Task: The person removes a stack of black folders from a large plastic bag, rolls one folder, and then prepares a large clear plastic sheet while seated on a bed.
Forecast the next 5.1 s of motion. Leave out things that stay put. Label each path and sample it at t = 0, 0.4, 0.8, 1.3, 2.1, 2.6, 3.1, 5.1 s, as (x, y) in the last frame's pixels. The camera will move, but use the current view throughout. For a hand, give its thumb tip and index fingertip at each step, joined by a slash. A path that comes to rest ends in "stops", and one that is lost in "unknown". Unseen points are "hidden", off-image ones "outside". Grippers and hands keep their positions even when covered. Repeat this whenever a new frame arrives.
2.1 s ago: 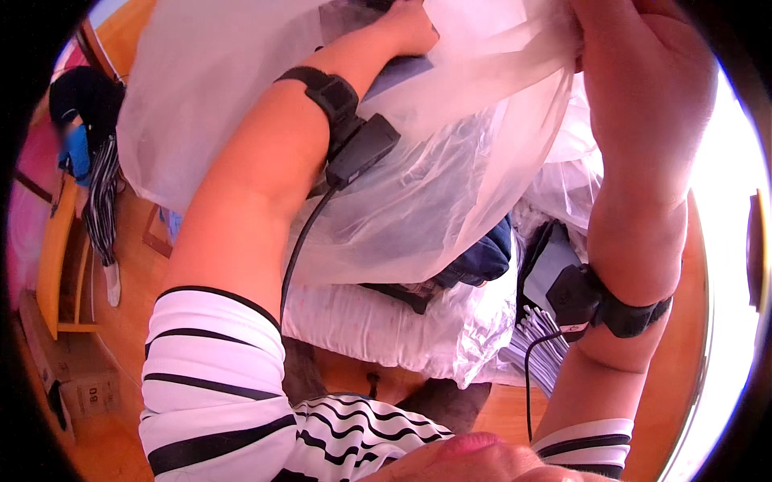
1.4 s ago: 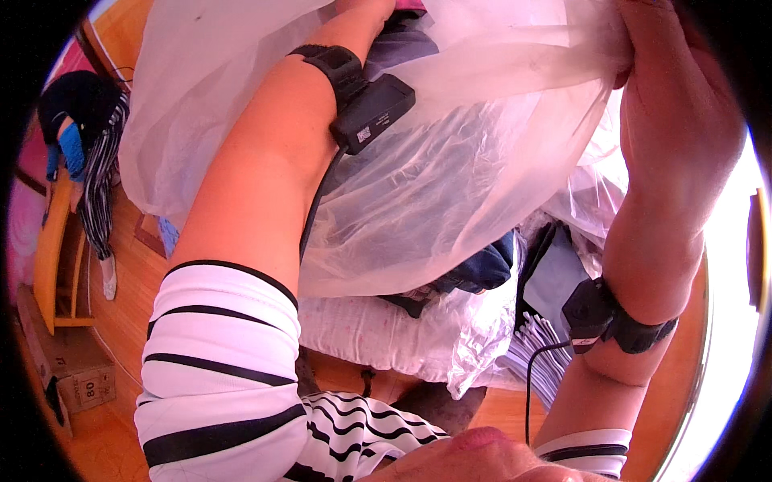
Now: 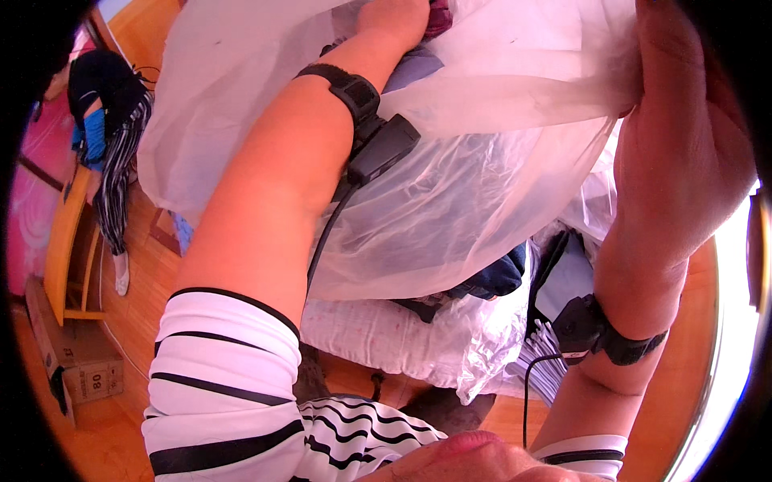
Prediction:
large translucent plastic bag: (392, 145) (393, 121) (381, 136) (324, 135) (418, 72) (411, 126) (381, 194) (327, 217)
left hand: (419, 3)/outside (429, 134)/(452, 36) (281, 178)/(257, 143) (474, 112)/(473, 50) (335, 178)/(336, 114) (269, 252)/(278, 232) (283, 312)/(297, 301) (292, 302)/(310, 293)

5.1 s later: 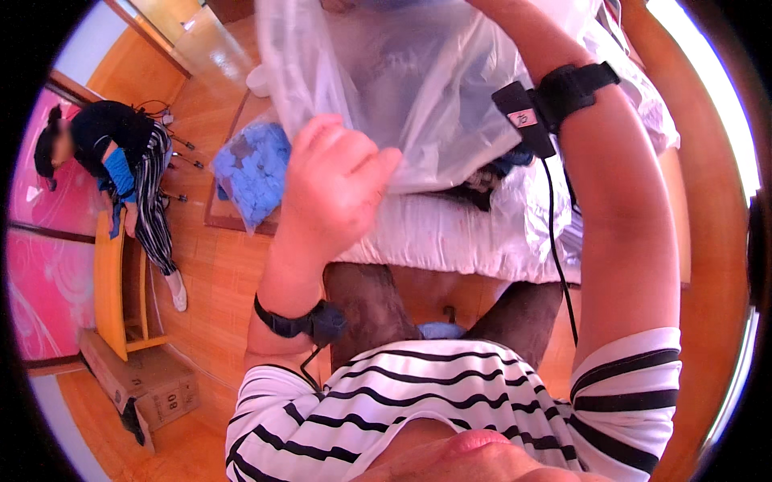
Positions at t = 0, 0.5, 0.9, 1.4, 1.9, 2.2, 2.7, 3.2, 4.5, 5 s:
large translucent plastic bag: (392, 84) (362, 83) (401, 72) (463, 102) stops
stack of black folders with pale zipper edges: (572, 217) (572, 217) (572, 217) (572, 217) (572, 217) (653, 251) (633, 250) (632, 250) (637, 247) (640, 245)
left hand: (374, 175)/(390, 151) (356, 119)/(365, 102) (377, 169)/(389, 143) (486, 274)/(504, 268) (515, 288)/(527, 279) (581, 259)/(618, 229) (554, 241)/(576, 224) (559, 232)/(576, 219) (570, 235)/(584, 217) (581, 221)/(578, 209)

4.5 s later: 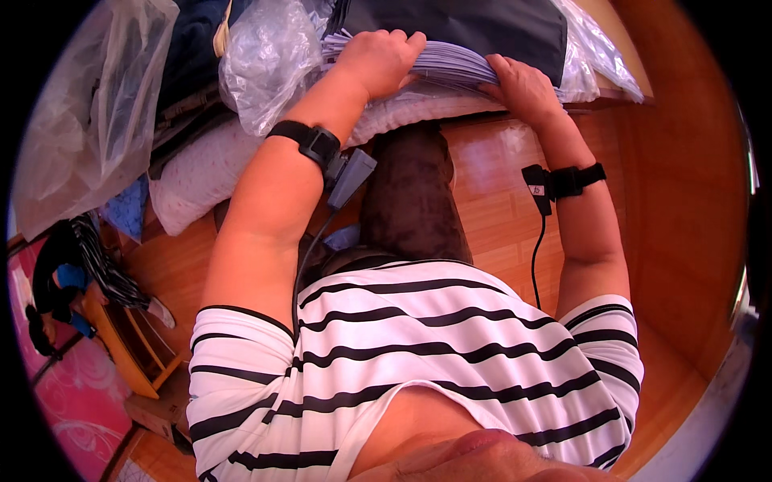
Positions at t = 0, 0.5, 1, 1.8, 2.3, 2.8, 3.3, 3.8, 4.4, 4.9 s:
stack of black folders with pale zipper edges: (452, 34) (454, 25) (464, 26) (463, 21) (460, 23) (463, 28) (469, 31) (465, 31) stops
left hand: (410, 70)/(417, 40) (416, 47)/(407, 36) (436, 49)/(445, 38) (447, 95)/(443, 64) (437, 102)/(437, 71) (427, 97)/(431, 66) (430, 77)/(447, 56) (411, 59)/(433, 35) (419, 74)/(425, 39) (393, 65)/(432, 38)
right hand: (483, 86)/(492, 65) (498, 73)/(494, 51) (498, 69)/(498, 55) (498, 70)/(498, 54) (504, 64)/(505, 60) (501, 70)/(500, 64) (501, 76)/(500, 70) (501, 76)/(501, 73) (489, 94)/(498, 70) (491, 97)/(496, 70)

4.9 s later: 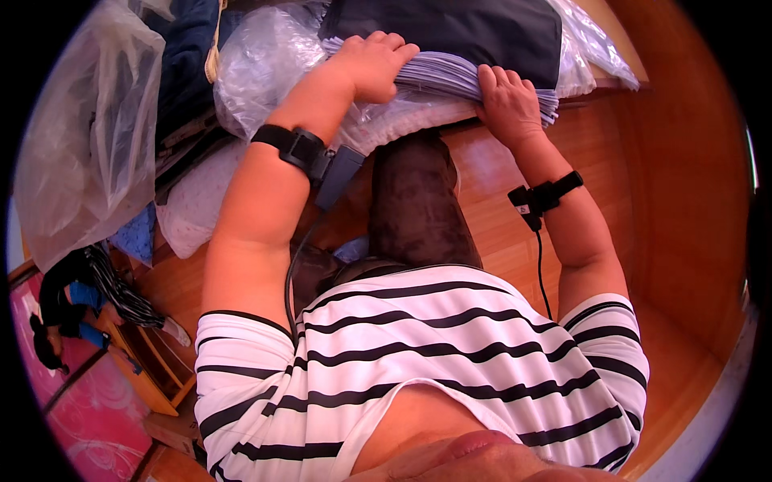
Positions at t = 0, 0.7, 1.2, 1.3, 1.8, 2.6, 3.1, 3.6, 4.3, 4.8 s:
stack of black folders with pale zipper edges: (444, 40) (445, 32) (452, 26) (451, 25) (436, 17) (444, 21) (450, 23) (423, 38) (412, 34) (411, 28)
left hand: (378, 81)/(415, 48) (379, 61)/(400, 35) (392, 53)/(398, 38) (387, 51)/(398, 35) (370, 61)/(390, 35) (410, 69)/(426, 49) (434, 93)/(440, 49) (425, 82)/(427, 35) (428, 65)/(421, 37) (425, 60)/(413, 37)
right hand: (482, 102)/(483, 74) (486, 87)/(489, 65) (476, 91)/(492, 60) (485, 86)/(488, 47) (495, 65)/(487, 47) (512, 96)/(506, 65) (510, 90)/(500, 68) (523, 90)/(571, 75) (525, 86)/(531, 87) (523, 77)/(544, 81)

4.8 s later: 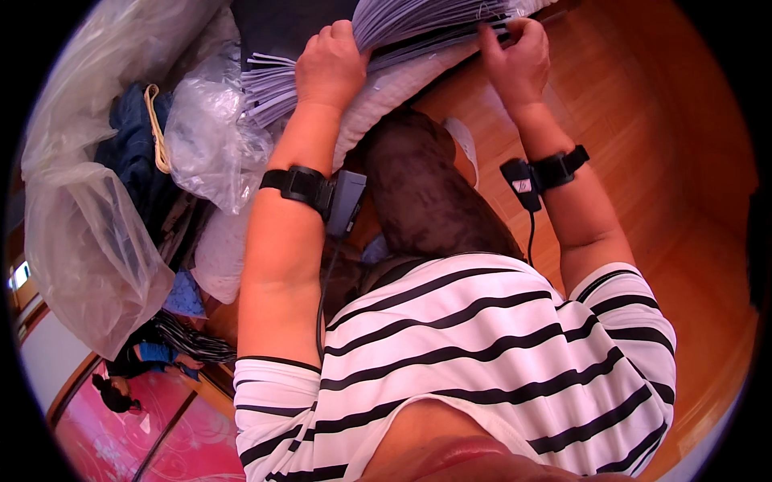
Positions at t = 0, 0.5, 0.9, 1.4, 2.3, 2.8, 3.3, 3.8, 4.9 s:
stack of black folders with pale zipper edges: (338, 22) (340, 17) (349, 9) (350, 5) (349, 3) (361, 3) (366, 11) (363, 22) (356, 12)
left hand: (370, 47)/(346, 29) (381, 52)/(351, 24) (384, 59)/(362, 21) (373, 50)/(371, 24) (305, 63)/(291, 58) (273, 59)/(276, 56) (327, 76)/(298, 37) (323, 86)/(320, 51) (314, 69)/(320, 38)
right hand: (483, 24)/(510, 21) (444, 41)/(444, 35) (451, 59)/(463, 55) (414, 85)/(400, 48) (430, 45)/(426, 18) outside outside (404, 64)/(390, 22) (406, 29)/(397, 18)

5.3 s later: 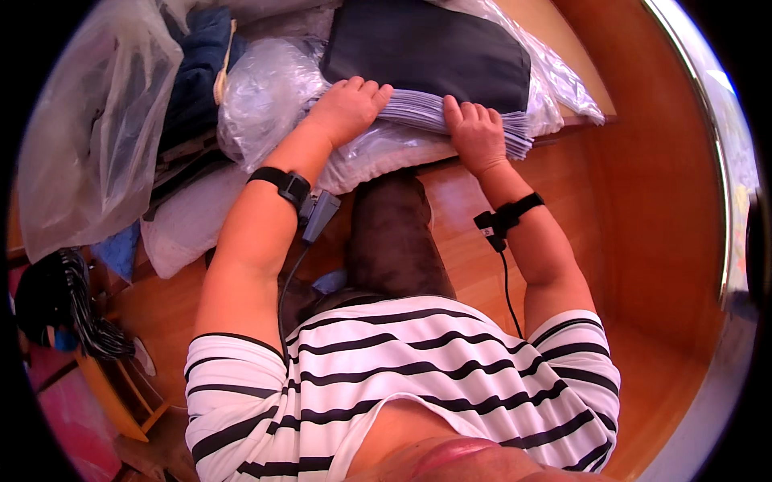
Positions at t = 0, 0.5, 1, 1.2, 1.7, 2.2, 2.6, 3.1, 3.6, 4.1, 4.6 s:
stack of black folders with pale zipper edges: (428, 66) (421, 88) (423, 79) (422, 74) (425, 77) (424, 86) (424, 83) (422, 78) (425, 73) (430, 61) (425, 58)
left hand: (368, 106)/(387, 87) (365, 133)/(383, 114) (351, 103)/(373, 99) (345, 99)/(364, 100) (365, 75)/(386, 53) (402, 108)/(397, 85) (399, 105)/(393, 88) (397, 104)/(408, 80) (358, 107)/(379, 84) (380, 92)/(372, 54) (397, 82)/(372, 61)
right hand: (456, 117)/(450, 99) (459, 142)/(455, 126) (474, 131)/(461, 112) (469, 127)/(462, 108) (465, 125)/(454, 110) (507, 141)/(499, 115) (513, 133)/(506, 111) (446, 122)/(432, 95) (447, 123)/(443, 97) (452, 96)/(450, 88) (446, 106)/(439, 60)

